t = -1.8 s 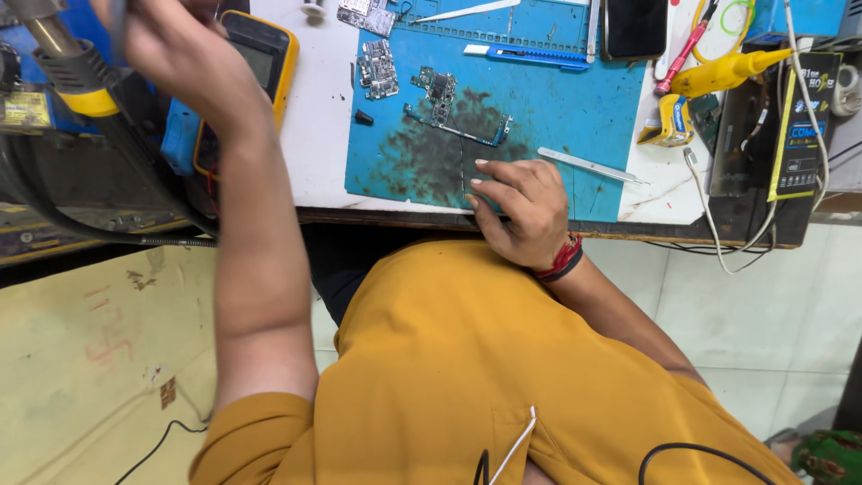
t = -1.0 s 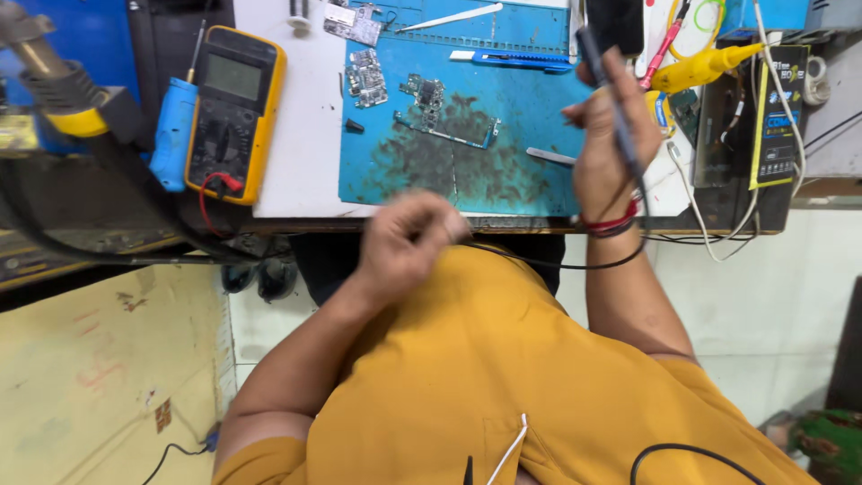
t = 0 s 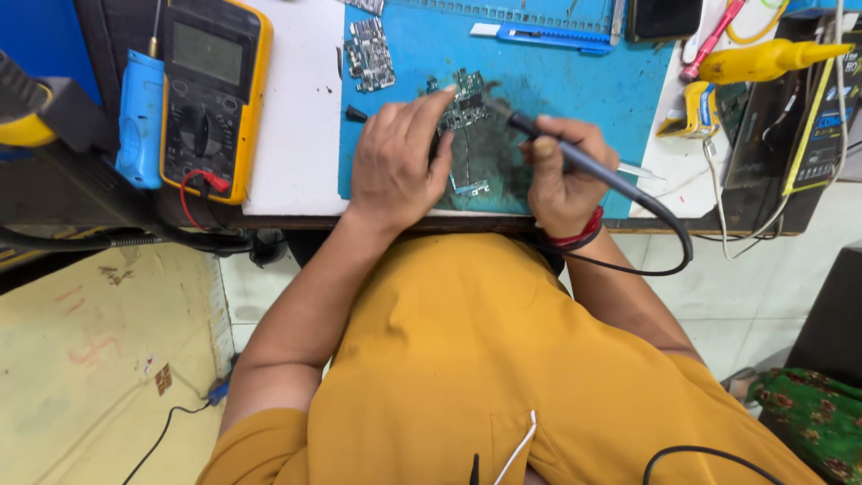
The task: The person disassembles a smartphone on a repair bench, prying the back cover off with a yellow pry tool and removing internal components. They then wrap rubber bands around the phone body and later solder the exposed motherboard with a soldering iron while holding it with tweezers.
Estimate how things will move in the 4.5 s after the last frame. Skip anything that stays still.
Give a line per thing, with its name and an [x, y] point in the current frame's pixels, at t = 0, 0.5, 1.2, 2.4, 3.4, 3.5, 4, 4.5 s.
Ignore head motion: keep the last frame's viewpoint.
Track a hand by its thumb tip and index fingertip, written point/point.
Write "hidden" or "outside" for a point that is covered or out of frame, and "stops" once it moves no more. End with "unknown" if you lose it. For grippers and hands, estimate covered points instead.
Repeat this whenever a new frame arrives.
grey soldering iron: [572, 155] [561, 154] [555, 154] [616, 179] [503, 142] [506, 142] [576, 162] [547, 163]
metal tweezers: [630, 170] [630, 170] [630, 170] [584, 154] [352, 191] [360, 166] [397, 113] [398, 104]
left hand: [445, 136]/[448, 86] [446, 134]/[451, 89] [446, 132]/[454, 88] [456, 182]/[466, 169] [387, 167]/[379, 142] [398, 153]/[393, 127] [431, 112]/[425, 104] [432, 108]/[426, 99]
right hand: [539, 137]/[545, 122] [523, 125]/[524, 134] [516, 125]/[520, 133] [598, 160]/[610, 147] [480, 139]/[490, 94] [477, 141]/[495, 98] [525, 136]/[528, 124] [498, 132]/[504, 133]

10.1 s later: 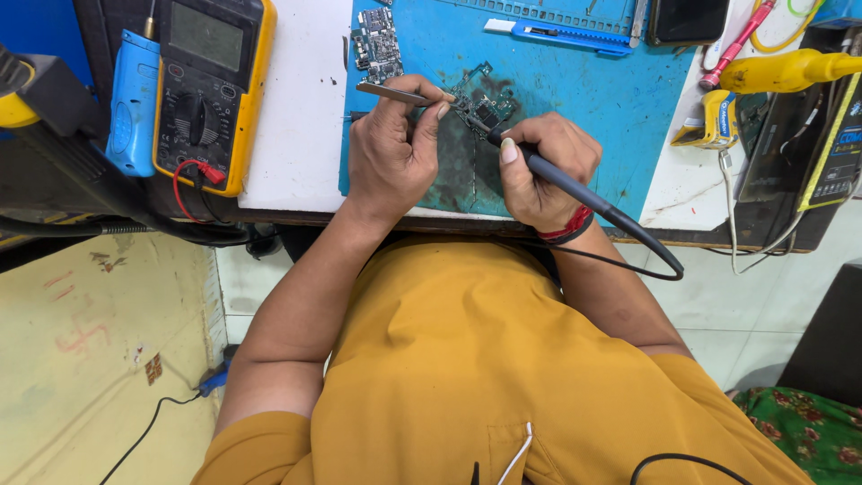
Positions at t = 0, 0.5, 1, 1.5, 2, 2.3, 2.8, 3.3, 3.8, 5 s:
grey soldering iron: [554, 174] [553, 174] [624, 187] [509, 178] [597, 170] [581, 175] [569, 166] stops
green phone motherboard with long arm: [481, 104] [481, 104] [481, 104] [479, 125] [489, 120] stops
metal tweezers: [403, 96] [401, 94] [387, 98] [392, 111] [410, 116] [422, 114] stops
left hand: [444, 102]/[436, 94] [443, 102]/[435, 92] [426, 104]/[420, 95] [434, 119]/[421, 106] [450, 122]/[443, 115] [460, 119]/[451, 113] [458, 112]/[448, 104] [456, 112]/[446, 103] [461, 115]/[451, 106] [462, 116]/[452, 108]
right hand: [506, 136]/[513, 139] [507, 138]/[513, 141] [565, 142]/[567, 142] [481, 164]/[498, 129] [535, 136]/[539, 126] [525, 139]/[529, 138] [518, 133]/[524, 131] stops

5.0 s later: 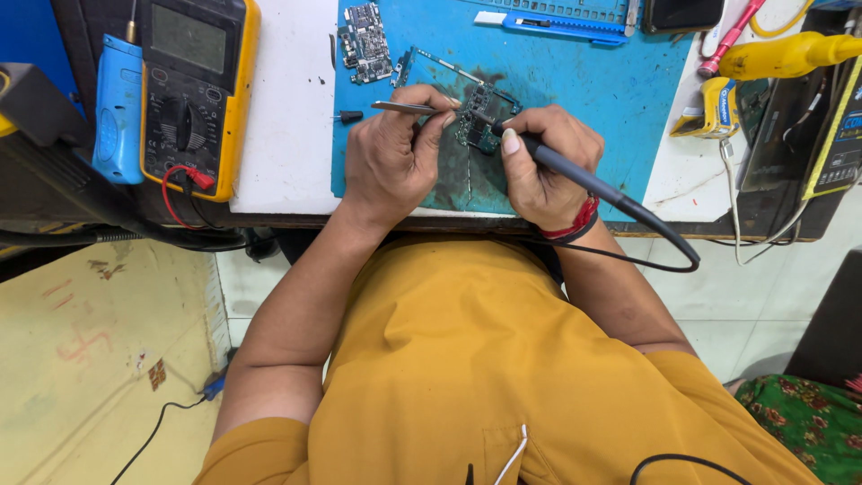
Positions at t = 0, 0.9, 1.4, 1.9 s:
grey soldering iron: [560, 164] [492, 145] [551, 166] [537, 163]
green phone motherboard with long arm: [483, 115] [458, 107] [465, 106] [465, 106]
metal tweezers: [414, 108] [383, 110] [390, 99] [393, 100]
left hand: [451, 113]/[441, 104] [428, 110]/[415, 99] [429, 101]/[421, 93] [433, 101]/[422, 92]
right hand: [509, 128]/[515, 127] [466, 145]/[471, 97] [493, 134]/[508, 121] [490, 130]/[498, 131]

